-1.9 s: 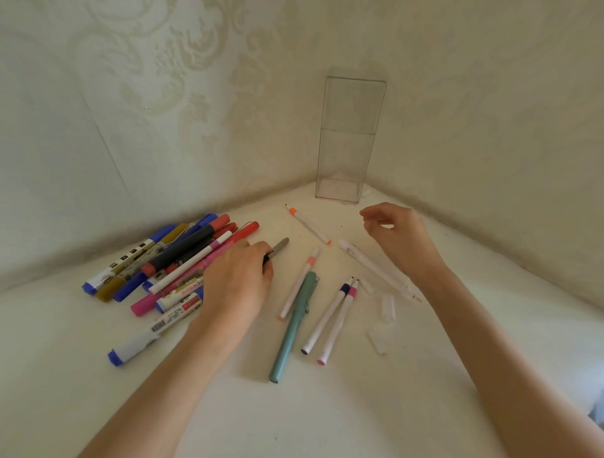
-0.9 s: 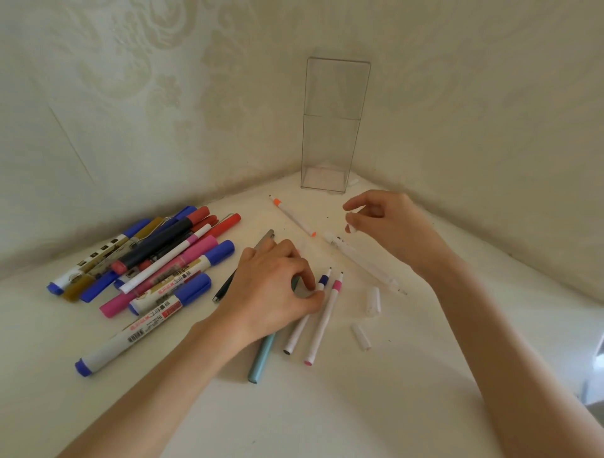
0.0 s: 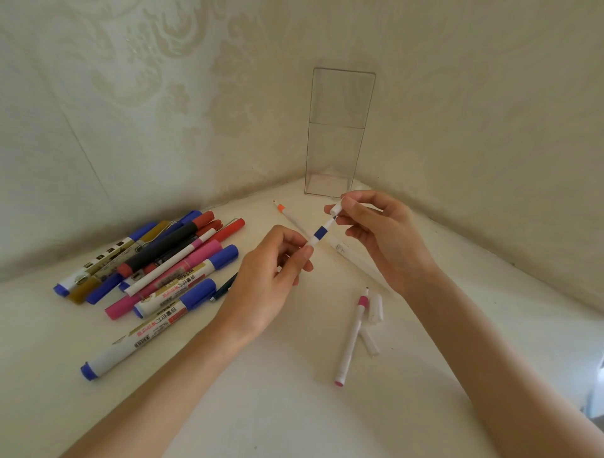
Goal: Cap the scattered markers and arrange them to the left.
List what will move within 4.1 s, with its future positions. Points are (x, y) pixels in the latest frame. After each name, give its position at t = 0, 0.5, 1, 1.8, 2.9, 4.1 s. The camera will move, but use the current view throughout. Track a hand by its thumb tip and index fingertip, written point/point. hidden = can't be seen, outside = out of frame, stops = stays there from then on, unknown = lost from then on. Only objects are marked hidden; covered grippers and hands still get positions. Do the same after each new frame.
teal green pen: (251, 321) (240, 300) stops
thin white marker with navy band: (303, 251) (291, 251) (292, 273) (305, 307) stops
thin white marker with pink band: (352, 340) (352, 340) (352, 340) (344, 335) (322, 333) (300, 323)
small translucent pen cap: (338, 207) (323, 217) (324, 244) (323, 268) stops
small translucent pen cap: (369, 342) (369, 342) (369, 342) hidden (376, 277) (336, 299)
left hand: (311, 245)/(311, 248) (301, 242)/(301, 245) (304, 260)/(302, 254) (357, 320)/(338, 306) (322, 339)/(322, 334) (297, 333)/(292, 325)
right hand: (345, 201)/(341, 203) (327, 214)/(330, 216) (346, 228)/(340, 223) (356, 335)/(360, 325) (381, 281)/(380, 269) (368, 286)/(383, 282)

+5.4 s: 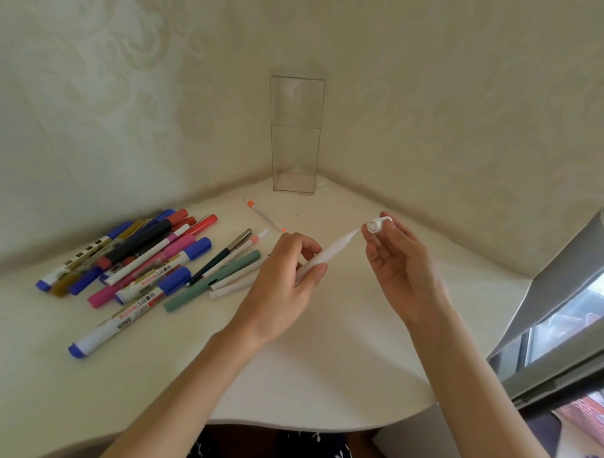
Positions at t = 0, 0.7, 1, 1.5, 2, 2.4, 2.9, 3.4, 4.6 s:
thin white marker with orange band: (266, 216) (266, 216) (266, 216) (266, 216) (277, 227) (263, 217) (290, 223) (289, 228) (272, 282)
thick all-white pen: (319, 259) (295, 273) (296, 272) (308, 287) stops
wide white pen cap: (377, 225) (336, 249) (329, 244) (317, 249) stops
small translucent pen cap: (322, 183) (322, 183) (322, 183) (322, 183) (327, 185) (331, 187) (318, 186) (315, 193) (297, 253)
left hand: (325, 262)/(323, 254) (301, 281)/(297, 270) (302, 280)/(296, 275) (274, 250)/(274, 249) (274, 206)/(245, 207) (260, 205)/(257, 220) (288, 228)/(295, 222) (289, 232)/(295, 228) (275, 251)/(273, 241)
right hand: (383, 222)/(378, 211) (334, 253)/(334, 235) (326, 246)/(326, 240) (313, 235)/(320, 242) (332, 194)/(320, 180) (333, 183)/(334, 183) (326, 183)/(321, 179) (323, 190)/(317, 186) (294, 248)/(293, 241)

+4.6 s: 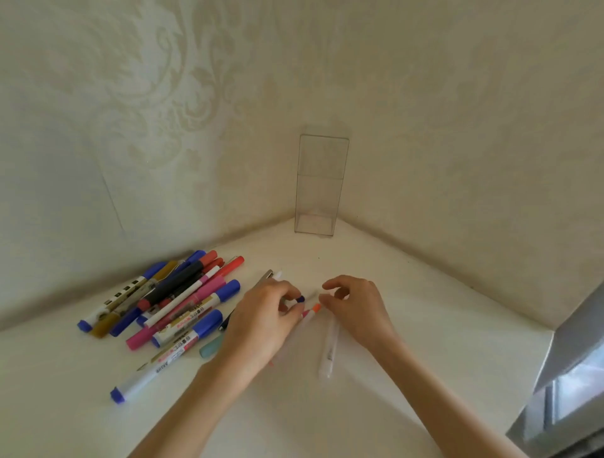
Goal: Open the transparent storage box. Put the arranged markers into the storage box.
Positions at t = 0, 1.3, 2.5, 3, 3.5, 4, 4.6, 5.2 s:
transparent storage box with hinged lid: (320, 186) (326, 217) stops
teal green pen: (213, 347) (213, 347) (213, 347) (213, 347) (277, 297) (279, 295) (247, 264) (249, 264)
thin white marker with navy band: (295, 301) (295, 301) (295, 301) (295, 301) (286, 301) (289, 293) (251, 224) (256, 226)
thin white marker with pink band: (298, 314) (298, 314) (298, 314) (298, 314) (290, 307) (276, 268) (260, 221) (266, 223)
thin white marker with orange band: (299, 327) (314, 348) (314, 348) (314, 348) (352, 330) (350, 248) (316, 170) (303, 235)
thick all-white pen: (331, 347) (331, 347) (331, 347) (329, 345) (349, 311) (362, 247) (327, 168) (325, 237)
small translucent pen cap: (311, 294) (311, 294) (311, 294) (311, 294) (299, 284) (301, 279) (251, 185) (256, 186)
small translucent pen cap: (319, 307) (319, 307) (319, 307) (319, 307) hidden hidden (262, 186) (269, 186)
wide white pen cap: (340, 295) (340, 295) (340, 295) (333, 286) (325, 276) (373, 201) (336, 131) (309, 200)
small translucent pen cap: (326, 299) (329, 306) (329, 306) (339, 277) (349, 246) (361, 211) (324, 142) hidden
left hand: (306, 297)/(303, 287) (295, 220)/(299, 178) (296, 186)/(305, 173) (298, 325)/(263, 288) (288, 300)/(264, 290) (278, 300)/(268, 297) (262, 224)/(265, 230) (268, 227)/(273, 233)
right hand: (320, 293)/(319, 286) (350, 229)/(357, 190) (376, 181)/(373, 171) (318, 326)/(340, 307) (340, 307)/(339, 311) (351, 244)/(343, 234) (312, 167)/(320, 159) (310, 171)/(316, 164)

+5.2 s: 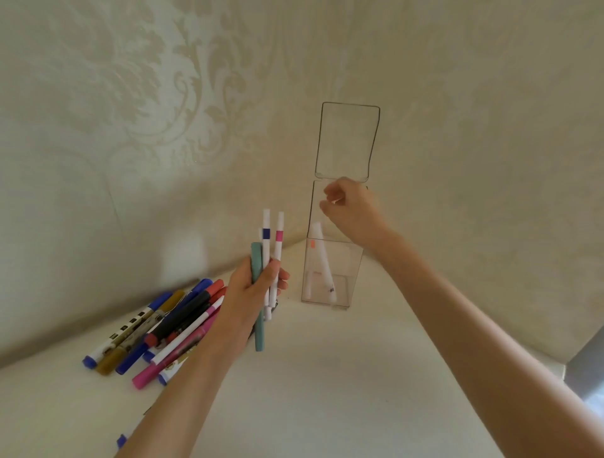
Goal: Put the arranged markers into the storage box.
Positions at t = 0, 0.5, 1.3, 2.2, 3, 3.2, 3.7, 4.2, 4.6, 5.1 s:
teal green pen: (258, 297) (271, 294) (291, 262) (315, 224) (314, 262) stops
thin white marker with navy band: (266, 260) (339, 227) (322, 267) (322, 267) hidden hidden hidden hidden hidden hidden
thin white marker with pink band: (277, 258) (344, 233) (328, 269) stops
thin white marker with peach band: hidden (275, 272) (303, 246) (340, 224) (339, 270) stops
black pen with silver cap: (269, 327) (269, 327) (269, 327) (269, 327) (269, 327) (234, 350) (273, 313) (323, 270) (344, 216) (334, 275)
long black marker with red ends: (184, 314) (184, 314) (184, 314) (184, 314) (184, 314) (190, 314) (214, 299) (237, 248) (274, 228) (309, 193)
short black marker with red clip cap: (218, 296) (218, 296) (218, 296) (218, 296) (218, 296) (218, 296) (234, 295) (256, 242) (291, 229) (328, 197)
thin white marker with magenta band: (189, 330) (189, 330) (189, 330) (189, 330) (189, 330) (189, 330) (214, 309) (239, 274) (291, 255) (329, 217)
left hand: (278, 260)/(282, 266) (281, 251)/(291, 263) (308, 223)/(316, 231) (329, 200)/(313, 177) (222, 309)/(204, 298) (215, 323)/(196, 292) (220, 310)/(208, 296) (251, 257)/(243, 244) (286, 246)/(279, 228) (318, 212)/(324, 210)
right hand: (319, 204)/(324, 196) (354, 207)/(354, 205) (320, 191)/(315, 208) (350, 194)/(362, 186) (275, 296)/(285, 299) (251, 313)/(269, 302) (284, 320)/(286, 308) (319, 254)/(321, 232) (347, 205)/(350, 173) (331, 188)/(337, 173)

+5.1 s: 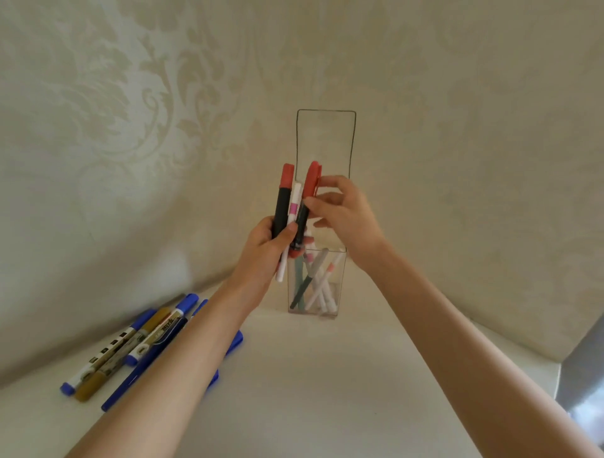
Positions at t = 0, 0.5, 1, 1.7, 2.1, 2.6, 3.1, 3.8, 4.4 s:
long black marker with red ends: (282, 203) (285, 179) (296, 176) (297, 206) (311, 231) (295, 270) stops
short black marker with red clip cap: (306, 205) (331, 227) (326, 269) stops
thin white marker with magenta band: (289, 231) (302, 201) (323, 187) (342, 234) hidden hidden hidden hidden hidden
slim red pen: (231, 309) (231, 309) (231, 309) (231, 309) (231, 309) (231, 309) (237, 313) (237, 279) (252, 226)
thick pink marker: (141, 385) (141, 385) (141, 385) (141, 385) (141, 385) (141, 385) (186, 369) (169, 328) (206, 296)
whiteboard marker with blue cap: (235, 341) (235, 341) (235, 341) (235, 341) (235, 341) (235, 341) (235, 341) (253, 353) (339, 225)
whiteboard marker with blue cap: (179, 336) (179, 336) (179, 336) (179, 336) (179, 336) (179, 336) (206, 327) (205, 311) (236, 280)
left hand: (295, 222)/(301, 219) (300, 192)/(296, 188) (307, 182)/(313, 186) (311, 218)/(304, 192) (307, 233)/(299, 201) (208, 333)/(179, 311) (228, 340)/(206, 324) (223, 303)/(225, 308) (250, 259)/(251, 259)
right hand: (307, 197)/(313, 180) (335, 214)/(334, 194) (320, 172)/(318, 166) (321, 215)/(327, 219) (308, 193)/(315, 184) (293, 234)/(299, 229) (277, 315)/(273, 308) (269, 358)/(266, 337) (357, 224)/(393, 205)

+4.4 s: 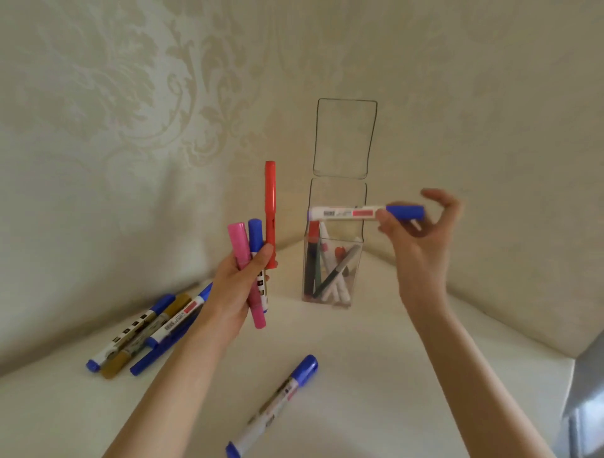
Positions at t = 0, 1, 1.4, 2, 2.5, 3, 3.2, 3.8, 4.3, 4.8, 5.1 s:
slim red pen: (271, 214) (314, 215) (362, 192) (346, 248) stops
thick pink marker: (246, 275) (275, 263) (273, 195) (303, 208) (281, 205) (315, 208) (314, 238) (311, 263) stops
whiteboard marker with blue cap: (273, 408) (273, 408) (273, 408) (273, 408) (273, 408) (273, 408) (273, 408) (273, 408) (305, 384) (366, 206) (371, 188)
whiteboard marker with blue cap: (365, 213) (324, 262) stops
whiteboard marker with blue cap: (259, 265) (288, 256) (292, 193) (329, 212) (334, 245) (334, 258) stops
whiteboard marker with blue cap: (179, 316) (179, 316) (179, 316) (179, 316) (179, 316) (179, 316) (179, 316) (184, 315) (215, 308) (247, 198) (298, 155)
slim dark blue pen: (165, 345) (165, 345) (165, 345) (165, 345) (165, 345) (165, 345) (165, 345) (186, 327) (224, 312) (260, 222) (315, 185)
left hand: (270, 246)/(270, 247) (301, 245)/(302, 245) (301, 172)/(300, 174) (337, 199)/(336, 183) (298, 168)/(296, 182) (320, 188)/(307, 164) (325, 222)/(320, 196) (200, 316)/(196, 309) (224, 321)/(209, 312) (260, 196)/(268, 194) (314, 164)/(312, 162)
right hand: (378, 214)/(417, 196) (316, 198)/(335, 170) (358, 177)/(376, 148) (339, 193)/(339, 182) (334, 220)/(332, 200) (339, 218)/(340, 232) (353, 214)/(346, 220) (318, 296)/(324, 305) (287, 351)/(288, 323) (371, 182)/(383, 152) (369, 173)/(377, 150)

